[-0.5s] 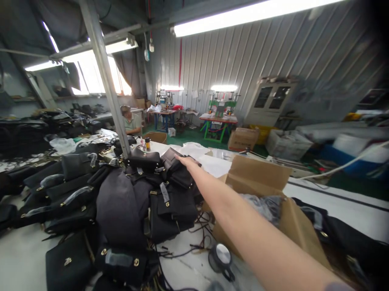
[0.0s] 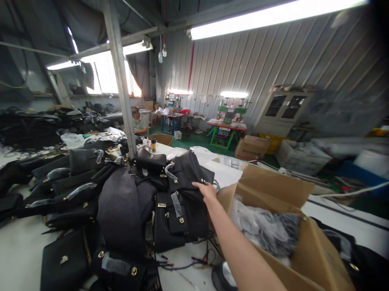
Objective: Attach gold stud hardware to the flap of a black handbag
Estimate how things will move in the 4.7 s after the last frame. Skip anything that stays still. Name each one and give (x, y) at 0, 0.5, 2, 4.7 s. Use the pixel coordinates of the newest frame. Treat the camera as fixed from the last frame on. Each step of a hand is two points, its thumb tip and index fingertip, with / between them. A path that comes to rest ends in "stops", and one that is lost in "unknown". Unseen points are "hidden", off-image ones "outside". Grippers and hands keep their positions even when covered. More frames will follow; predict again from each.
black handbag with wrapped handle: (190, 172) (194, 187) (190, 189) hidden
black handbag with wrapped handle: (179, 217) (182, 227) (180, 229) hidden
right hand: (194, 182)/(202, 182) (199, 201)/(204, 203) (195, 213)/(197, 211) unknown

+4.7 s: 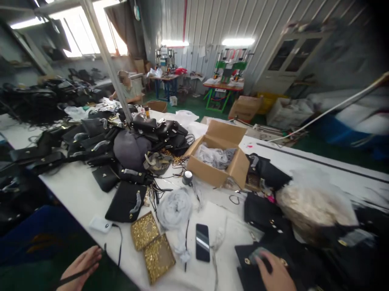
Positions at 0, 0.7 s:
thin black strap: (80, 272) outside
left hand: (93, 249)/(95, 251) outside

